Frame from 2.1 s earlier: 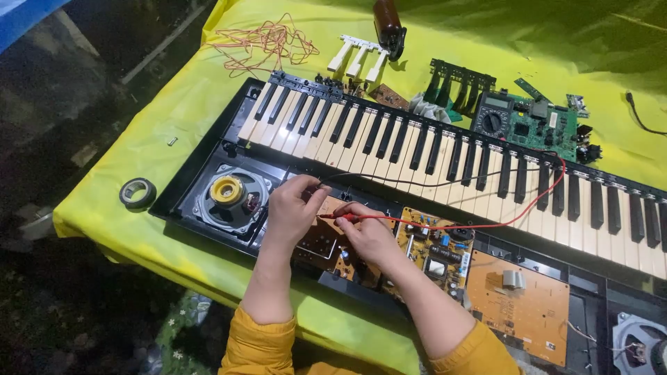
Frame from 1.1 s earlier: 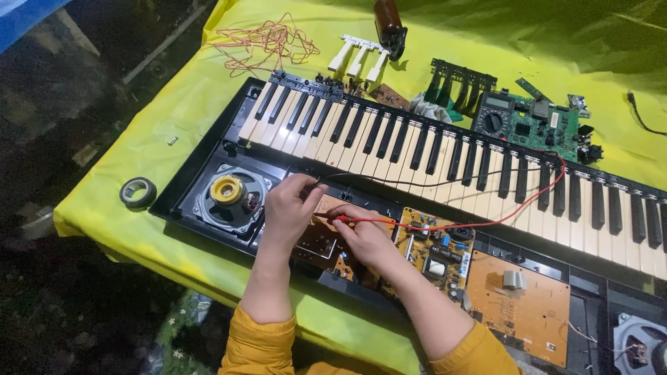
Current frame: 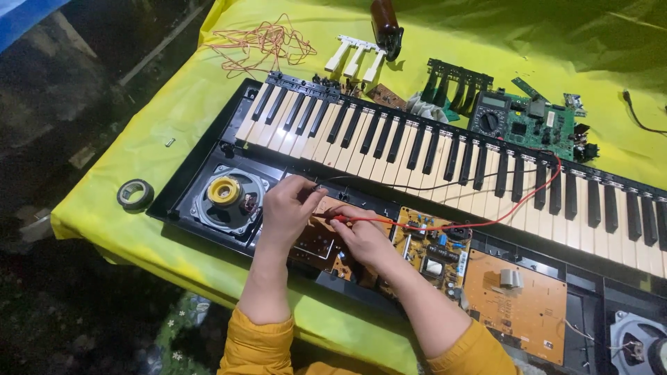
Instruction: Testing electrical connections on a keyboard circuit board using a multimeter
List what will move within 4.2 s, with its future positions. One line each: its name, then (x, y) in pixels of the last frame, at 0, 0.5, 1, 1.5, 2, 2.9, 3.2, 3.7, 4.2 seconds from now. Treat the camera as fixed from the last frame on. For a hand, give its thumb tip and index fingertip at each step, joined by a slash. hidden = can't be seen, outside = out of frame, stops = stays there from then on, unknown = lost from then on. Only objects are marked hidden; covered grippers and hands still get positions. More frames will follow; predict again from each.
red multimeter probe: (338, 218) (342, 214) (341, 215) (344, 214) (346, 213) (349, 207) stops
left hand: (323, 190)/(317, 189) (330, 195)/(324, 192) (330, 198)/(324, 194) (331, 197)/(325, 194) (334, 200)/(329, 197) (325, 191)/(319, 189) stops
right hand: (333, 220)/(328, 216) (339, 216)/(335, 213) (337, 215)/(334, 212) (339, 215)/(336, 212) (341, 214)/(339, 216) (346, 206)/(340, 203) (344, 207)/(336, 200) stops

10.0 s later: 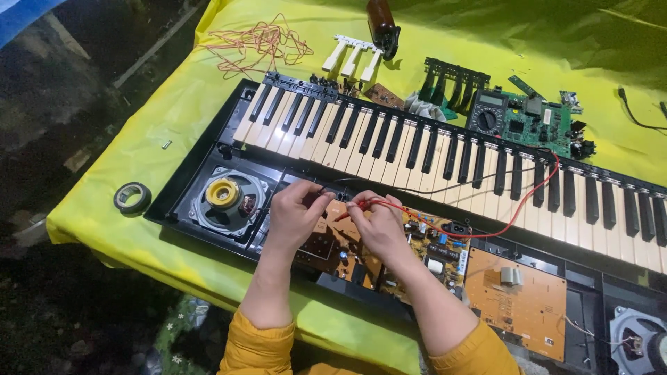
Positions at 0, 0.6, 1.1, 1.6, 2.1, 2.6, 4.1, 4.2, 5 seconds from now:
red multimeter probe: (354, 208) (343, 214) stops
right hand: (348, 205)/(349, 209) (335, 215)/(337, 215) stops

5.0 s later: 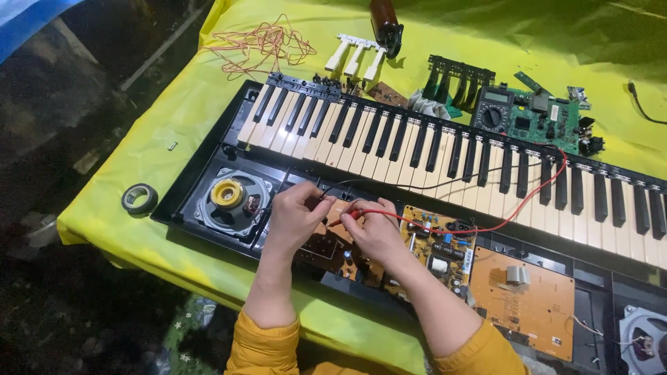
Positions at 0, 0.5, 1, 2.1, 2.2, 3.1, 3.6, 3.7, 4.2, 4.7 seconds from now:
red multimeter probe: (349, 218) (350, 218) (349, 219) (336, 228) stops
black multimeter probe: (317, 199) (320, 200) (321, 200) (302, 223) stops
left hand: (331, 199)/(326, 200) (333, 201)/(328, 201) (334, 200)/(328, 201) (314, 221)/(311, 218) (314, 221)/(309, 218) (316, 221)/(308, 222) stops
right hand: (339, 217)/(341, 220) (339, 217)/(344, 221) (340, 218)/(341, 219) (335, 237)/(329, 232) stops

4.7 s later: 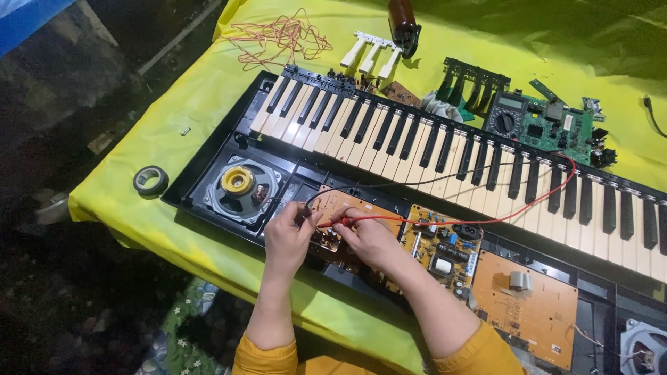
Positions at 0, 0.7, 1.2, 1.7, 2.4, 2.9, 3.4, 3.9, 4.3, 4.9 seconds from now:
left hand: (318, 213)/(311, 217) (320, 215)/(310, 219) (319, 215)/(310, 219) (320, 215)/(312, 219) (321, 216)/(313, 219) (323, 216)/(313, 220) (324, 218)/(313, 220) (327, 219)/(315, 222) stops

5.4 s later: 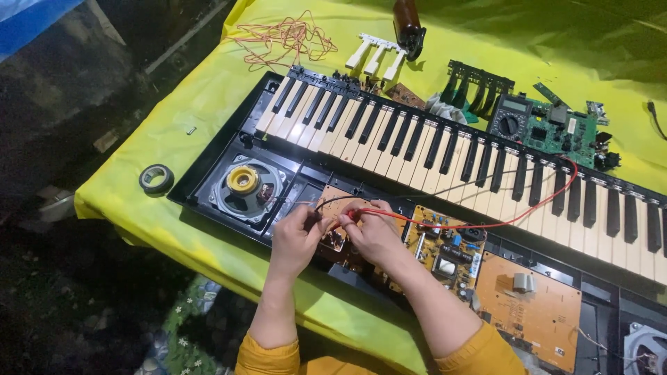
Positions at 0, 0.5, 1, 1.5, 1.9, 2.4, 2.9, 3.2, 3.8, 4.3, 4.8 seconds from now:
right hand: (342, 219)/(343, 219) (338, 221)/(337, 218) (337, 223)/(336, 220) (333, 226)/(329, 220) (335, 227)/(333, 223) (334, 227)/(339, 227) (332, 228)/(333, 226) (332, 227)/(333, 225) (333, 227)/(338, 228) stops

